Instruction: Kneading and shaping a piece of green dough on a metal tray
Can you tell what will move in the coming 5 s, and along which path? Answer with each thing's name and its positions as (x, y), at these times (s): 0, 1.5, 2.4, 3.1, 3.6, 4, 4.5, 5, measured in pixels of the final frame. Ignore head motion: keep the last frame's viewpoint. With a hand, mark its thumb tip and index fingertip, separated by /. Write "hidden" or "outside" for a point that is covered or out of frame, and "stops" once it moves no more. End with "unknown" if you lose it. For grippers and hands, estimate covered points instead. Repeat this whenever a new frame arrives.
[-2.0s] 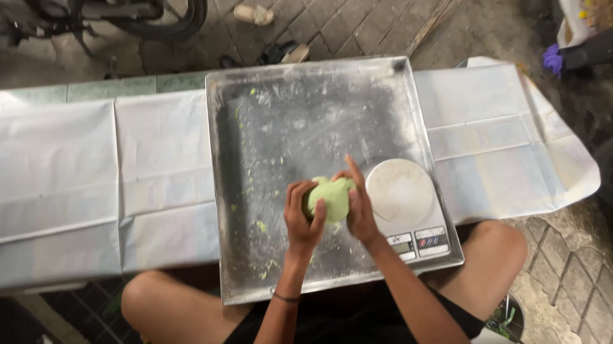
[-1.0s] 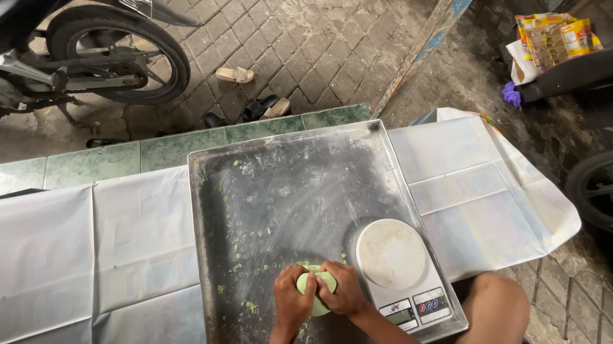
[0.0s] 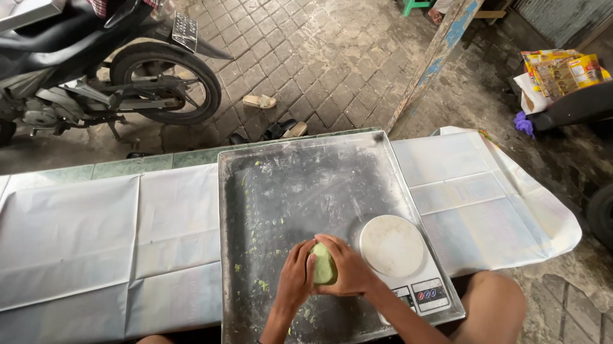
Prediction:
green dough ball: (323, 265) (317, 292) (312, 269) (315, 267) (314, 257) (321, 236) (312, 268) (315, 258)
left hand: (313, 255)/(316, 241) (291, 298)/(296, 263) (293, 258)/(295, 265) (306, 257)/(305, 262) (300, 231)/(309, 247) (290, 239)/(295, 222) (315, 276)/(294, 262) (308, 255)/(310, 251)
right hand: (312, 289)/(316, 236) (344, 300)/(341, 249) (332, 270)/(338, 238) (311, 253)/(313, 254) (308, 230)/(321, 242) (340, 218)/(340, 231) (331, 263)/(326, 248) (310, 258)/(317, 244)

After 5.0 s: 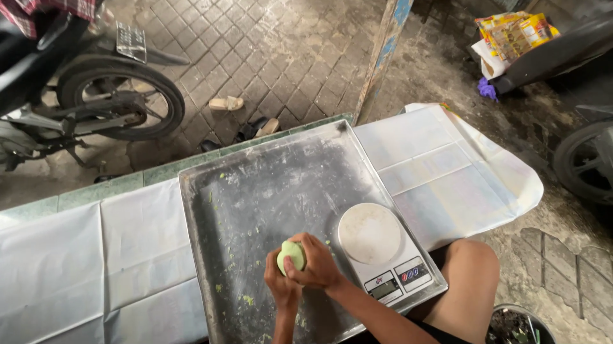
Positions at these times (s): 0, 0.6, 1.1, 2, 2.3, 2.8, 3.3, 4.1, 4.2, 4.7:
green dough ball: (292, 259) (292, 255) (289, 254) (293, 257) (291, 264) (301, 294) (280, 296) (281, 283) (280, 280) (294, 281)
left hand: (286, 256)/(288, 252) (281, 241)/(280, 257) (277, 240)/(279, 254) (266, 245)/(278, 228) (271, 250)/(282, 262) (290, 266)/(302, 280) (267, 276)/(280, 268) (258, 273)/(272, 260) (253, 273)/(269, 257) (262, 274)/(266, 257)
right hand: (285, 260)/(291, 245) (277, 243)/(296, 248) (273, 246)/(288, 252) (296, 250)/(305, 239) (276, 273)/(280, 246) (291, 304)/(310, 297) (269, 277)/(267, 263) (262, 248)/(260, 258) (261, 245)/(261, 255) (239, 299)/(271, 255)

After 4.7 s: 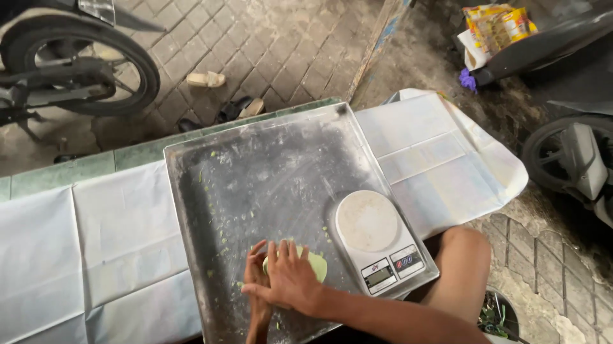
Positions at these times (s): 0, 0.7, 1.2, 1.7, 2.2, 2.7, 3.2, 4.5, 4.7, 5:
green dough ball: (297, 266) (317, 290) (301, 263) (305, 266) (305, 257) (302, 263) (303, 260) (299, 253) (295, 243) (295, 243)
left hand: (264, 259)/(266, 241) (258, 252)/(264, 241) (280, 255)/(296, 244) (287, 249)/(301, 249) (290, 245)/(299, 247) (257, 248)/(264, 237) (260, 245)/(270, 235) (305, 261)/(285, 228) (306, 252)/(278, 225) (310, 255)/(279, 225)
right hand: (242, 286)/(272, 240) (305, 302)/(313, 294) (301, 273)/(291, 252) (295, 260)/(310, 257) (292, 252)/(291, 226) (279, 261)/(280, 245) (276, 252)/(288, 255) (276, 235)/(288, 234) (276, 220)/(289, 222) (290, 232)/(288, 222)

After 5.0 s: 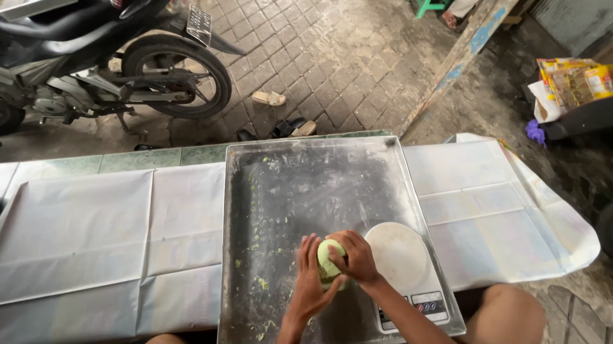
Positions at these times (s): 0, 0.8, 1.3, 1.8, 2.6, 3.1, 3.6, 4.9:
green dough ball: (331, 261) (339, 271) (336, 262) (324, 248) (329, 273) (322, 305) (320, 279) (309, 293)
left hand: (344, 276)/(319, 241) (321, 303)/(331, 279) (307, 285)/(325, 268) (309, 281)/(323, 262) (313, 291)/(324, 276) (303, 277)/(316, 266) (297, 265)/(316, 254) (304, 278)/(315, 279)
right hand: (330, 249)/(329, 240) (305, 288)/(303, 268) (312, 281)/(301, 267) (316, 264)/(299, 261) (331, 249)/(326, 241) (313, 303)/(323, 295) (315, 299)/(306, 252) (292, 280)/(300, 265)

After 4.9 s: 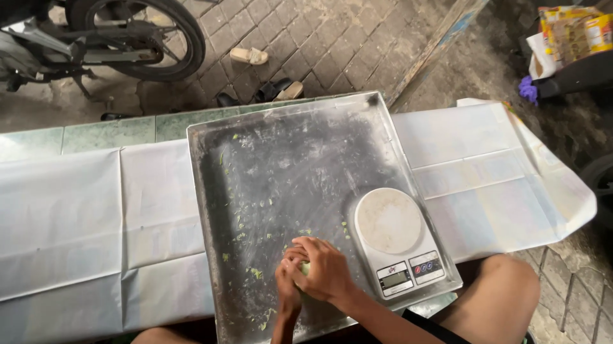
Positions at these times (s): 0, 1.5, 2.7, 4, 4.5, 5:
green dough ball: (304, 274) (333, 269) (323, 277) (316, 263) (326, 255) (319, 273)
left hand: (298, 259)/(310, 259) (316, 274)/(324, 233) (312, 260)/(320, 253) (292, 253)/(303, 231) (302, 253)/(313, 231) (290, 259)/(316, 241)
right hand: (285, 264)/(293, 245) (343, 235)/(331, 250) (310, 245)/(329, 260) (304, 248)/(313, 252) (320, 225)/(317, 240) (330, 247)/(313, 254)

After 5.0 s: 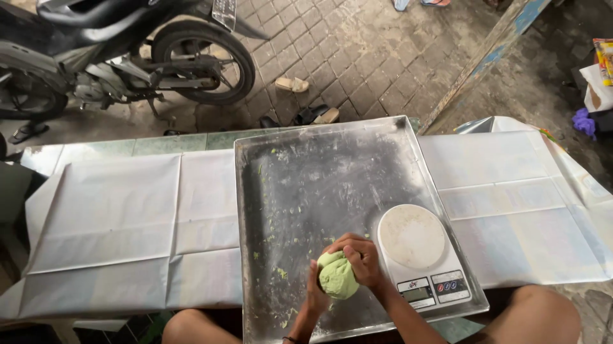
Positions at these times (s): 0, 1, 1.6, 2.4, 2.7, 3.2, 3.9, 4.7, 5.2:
green dough ball: (338, 274) (339, 267) (336, 266) (336, 256) (346, 251) (342, 273) (354, 302) (344, 259) (339, 260)
left hand: (313, 261)/(338, 248) (324, 256)/(341, 256) (315, 259)/(301, 233) (317, 256)/(310, 228) (323, 256)/(324, 230) (312, 265)/(338, 249) (360, 312)/(347, 292) (331, 252)/(340, 238) (317, 254)/(323, 234)
right hand: (348, 245)/(333, 253) (332, 263)/(341, 261) (323, 253)/(336, 261) (324, 245)/(330, 248) (346, 225)/(343, 236) (366, 252)/(352, 239) (359, 290)/(363, 293) (333, 259)/(328, 235) (326, 252)/(335, 247)

